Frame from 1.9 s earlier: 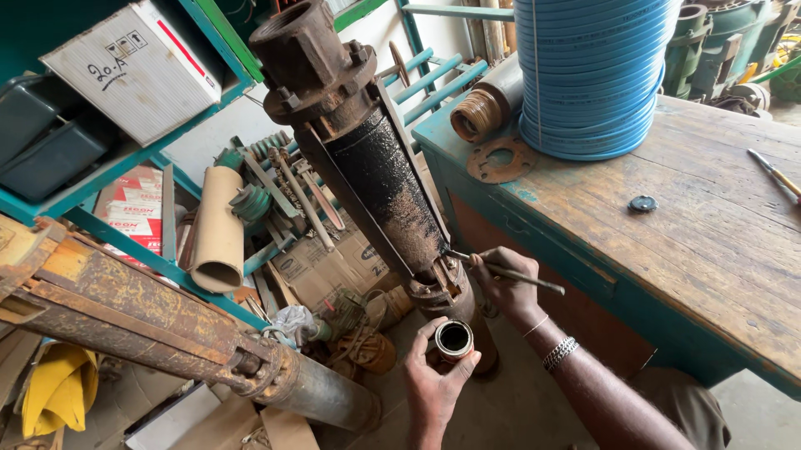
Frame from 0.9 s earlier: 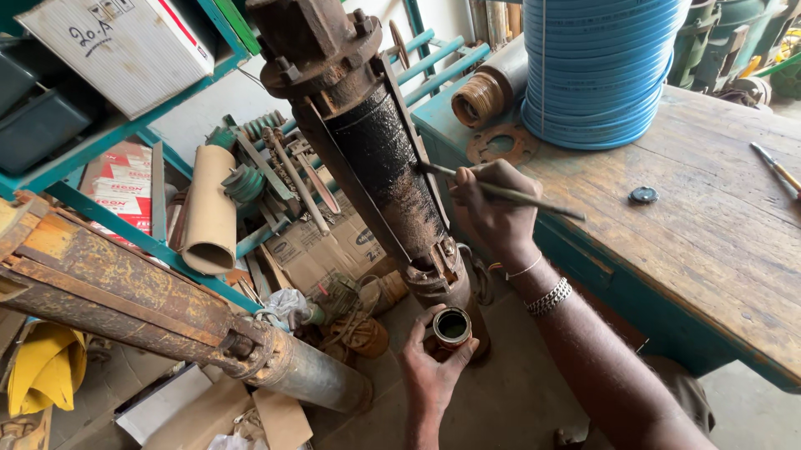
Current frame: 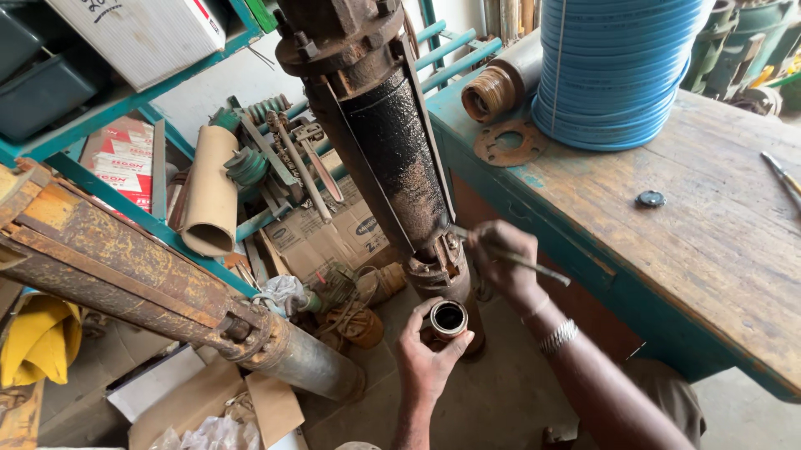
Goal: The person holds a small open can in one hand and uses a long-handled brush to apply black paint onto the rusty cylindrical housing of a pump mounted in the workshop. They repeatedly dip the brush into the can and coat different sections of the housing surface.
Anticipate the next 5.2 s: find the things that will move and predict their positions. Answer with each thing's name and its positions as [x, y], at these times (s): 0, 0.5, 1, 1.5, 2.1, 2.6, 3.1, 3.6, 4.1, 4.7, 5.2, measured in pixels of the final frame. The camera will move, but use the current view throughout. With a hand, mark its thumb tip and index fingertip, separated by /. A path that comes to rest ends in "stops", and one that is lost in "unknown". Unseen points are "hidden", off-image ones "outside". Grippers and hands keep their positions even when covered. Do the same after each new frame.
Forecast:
small open can of black paint: [447, 323] [449, 321] [449, 321] [435, 325] [458, 310] [442, 316] [445, 321] [432, 323] [428, 327] [425, 313] [445, 318]
long-handled paintbrush: [506, 255] [505, 194] [504, 167] [508, 177] [519, 162] [483, 151] [466, 142] [429, 142] [428, 128] [525, 214] [466, 258]
left hand: [470, 333]/[444, 301] [474, 331]/[445, 300] [474, 330]/[445, 297] [460, 335]/[434, 303] [486, 316]/[457, 284] [468, 326]/[438, 294] [469, 330]/[440, 299] [456, 333]/[427, 301] [453, 337]/[422, 306] [451, 323]/[417, 292] [470, 327]/[436, 292]
right hand: [466, 233]/[474, 236] [468, 174]/[474, 175] [448, 143]/[460, 146] [458, 158]/[469, 159] [459, 136]/[471, 142] [434, 131]/[432, 134] [400, 106]/[413, 108] [371, 108]/[392, 120] [373, 103]/[386, 108] [463, 248]/[464, 231] [449, 297]/[449, 286]

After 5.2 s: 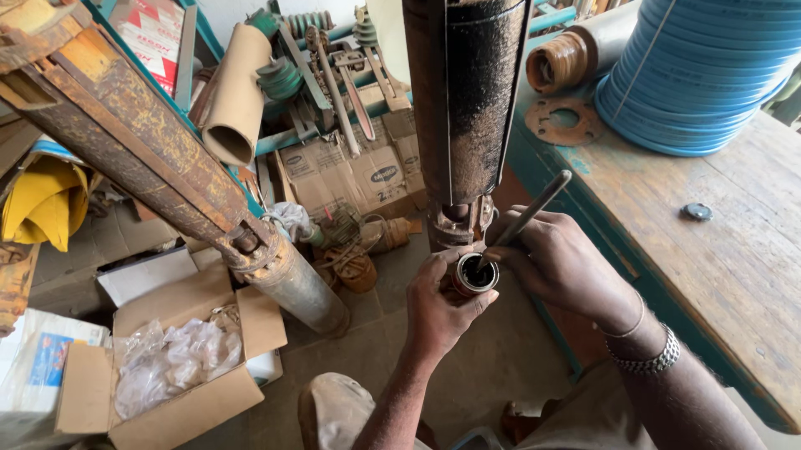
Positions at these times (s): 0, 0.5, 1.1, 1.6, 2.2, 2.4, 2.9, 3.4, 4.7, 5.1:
small open can of black paint: [473, 276] [465, 274] [464, 217] [450, 171] [448, 185] [451, 187] [463, 190] [465, 201] [462, 213] [466, 218]
long-handled paintbrush: [523, 220] [562, 218] [558, 184] [599, 122] [560, 83] [584, 44] [586, 57] outside outside outside
left hand: [495, 291]/[470, 249] [488, 289]/[461, 248] [489, 233]/[461, 192] [481, 183]/[448, 143] [477, 199]/[446, 159] [479, 200]/[449, 161] [493, 206]/[460, 165] [492, 215]/[464, 175] [489, 228]/[462, 187] [491, 232]/[467, 193]
right hand: [495, 255]/[497, 244] [516, 249]/[511, 245] [556, 172]/[545, 184] [563, 101]/[562, 95] [507, 28]/[518, 23] [508, 2]/outside [509, 19]/outside outside outside outside

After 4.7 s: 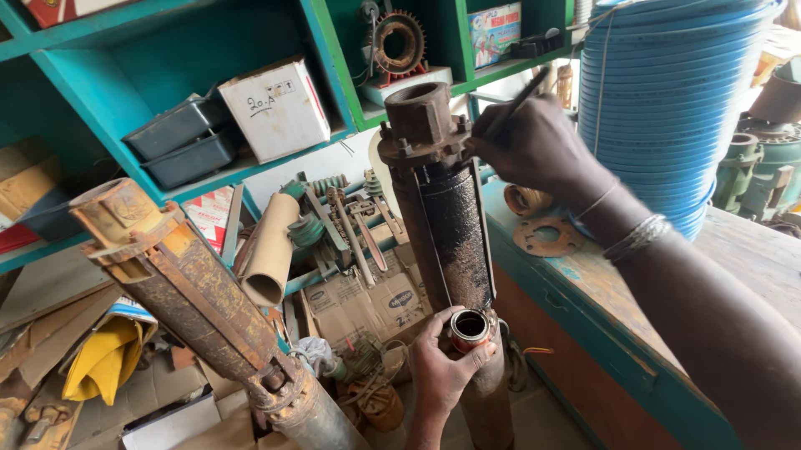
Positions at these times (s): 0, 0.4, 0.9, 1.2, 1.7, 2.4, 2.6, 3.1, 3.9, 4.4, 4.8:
small open can of black paint: [467, 331] [472, 336] [474, 342] [466, 349] [460, 350] [461, 353] [461, 355] [465, 361] [444, 375] [466, 363] [468, 376]
long-handled paintbrush: [508, 112] [487, 129] [534, 186] [518, 215] [513, 224] [527, 215] [528, 193] [538, 195] [515, 224] [549, 223] [528, 246]
left hand: [492, 343]/[463, 309] [496, 346]/[469, 314] [500, 356]/[473, 321] [492, 362]/[463, 329] [485, 364]/[458, 333] [486, 367]/[461, 337] [485, 368]/[457, 335] [489, 375]/[463, 339] [468, 388]/[440, 353] [489, 377]/[463, 342] [491, 390]/[464, 354]
right hand: [474, 141]/[479, 136] [464, 151]/[467, 156] [485, 163]/[493, 167] [488, 189]/[492, 188] [478, 194]/[483, 192] [473, 184]/[478, 184] [479, 175]/[487, 179] [493, 168]/[505, 172] [480, 168]/[495, 188] [501, 187]/[514, 196] [490, 207]/[503, 207]

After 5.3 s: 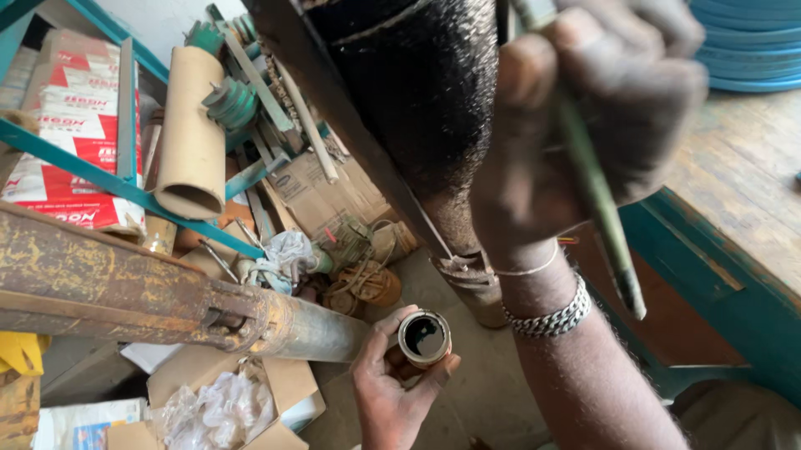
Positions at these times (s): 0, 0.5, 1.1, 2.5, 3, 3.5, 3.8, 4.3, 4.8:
small open can of black paint: [421, 342] [429, 337] [428, 338] [451, 358] [448, 365] [452, 378] [436, 376] [441, 368] [455, 366]
long-handled paintbrush: [578, 150] [562, 184] [553, 167] hidden [658, 76] [583, 161] [556, 191] [637, 178] [607, 189]
left hand: [452, 359]/[414, 312] [460, 356]/[425, 308] [462, 359]/[426, 310] [486, 380]/[445, 325] [484, 390]/[441, 330] [485, 402]/[441, 341] [469, 398]/[425, 342] [474, 389]/[432, 335] [487, 386]/[448, 333]
right hand: [508, 53]/[568, 34] [446, 74]/[498, 72] [420, 40]/[495, 38] unknown

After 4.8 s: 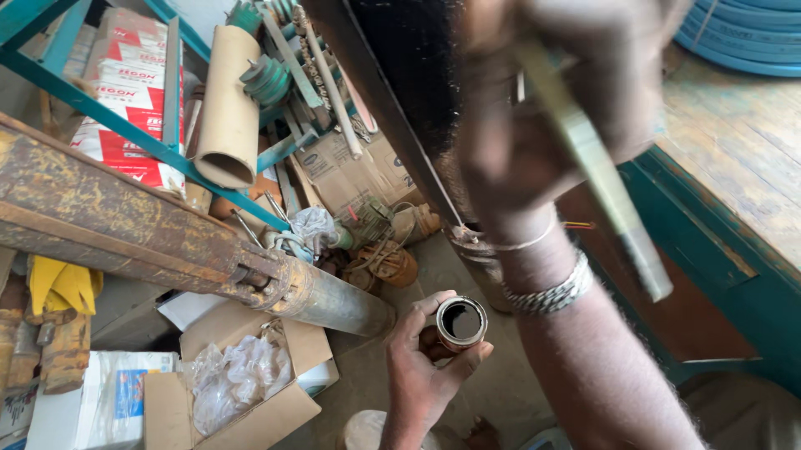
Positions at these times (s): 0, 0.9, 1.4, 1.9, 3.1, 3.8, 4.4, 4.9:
small open can of black paint: [457, 326] [486, 324] [475, 332] [465, 335] [473, 315] [477, 321] [479, 318] [473, 329]
long-handled paintbrush: [578, 135] hidden hidden hidden outside hidden outside [530, 160]
left hand: [485, 346]/[453, 296] [513, 349]/[483, 296] [505, 355]/[473, 301] [496, 361]/[461, 304] [508, 333]/[473, 271] [502, 346]/[473, 286] [505, 341]/[473, 285] [504, 353]/[467, 297]
right hand: [492, 5]/[526, 16] outside unknown

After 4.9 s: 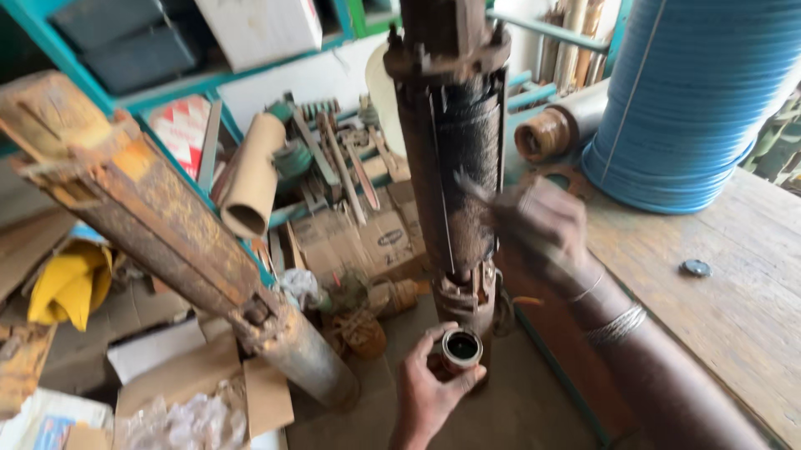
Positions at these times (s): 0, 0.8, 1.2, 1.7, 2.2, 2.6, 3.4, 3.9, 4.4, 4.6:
small open can of black paint: [459, 352] [478, 358] [469, 354] [470, 354] [458, 336] [463, 329] [460, 343] stops
long-handled paintbrush: [513, 215] [494, 294] [540, 278] [563, 284] [589, 311] [555, 265] [560, 274] [551, 259] [513, 294] [516, 265]
left hand: [482, 370]/[455, 329] [499, 374]/[469, 328] [492, 371]/[463, 327] [490, 372]/[463, 329] [481, 353]/[453, 311] [484, 346]/[456, 305] [481, 357]/[457, 317] [487, 362]/[462, 321] [481, 363]/[454, 324] [484, 364]/[456, 324]
right hand: [491, 215]/[493, 211] [477, 332]/[482, 324] [496, 313]/[504, 314] [521, 305]/[522, 311] [551, 320]/[552, 320] [519, 243]/[525, 235] [517, 239]/[521, 234] [498, 240]/[503, 235] [477, 270]/[472, 258] [481, 232]/[484, 230]

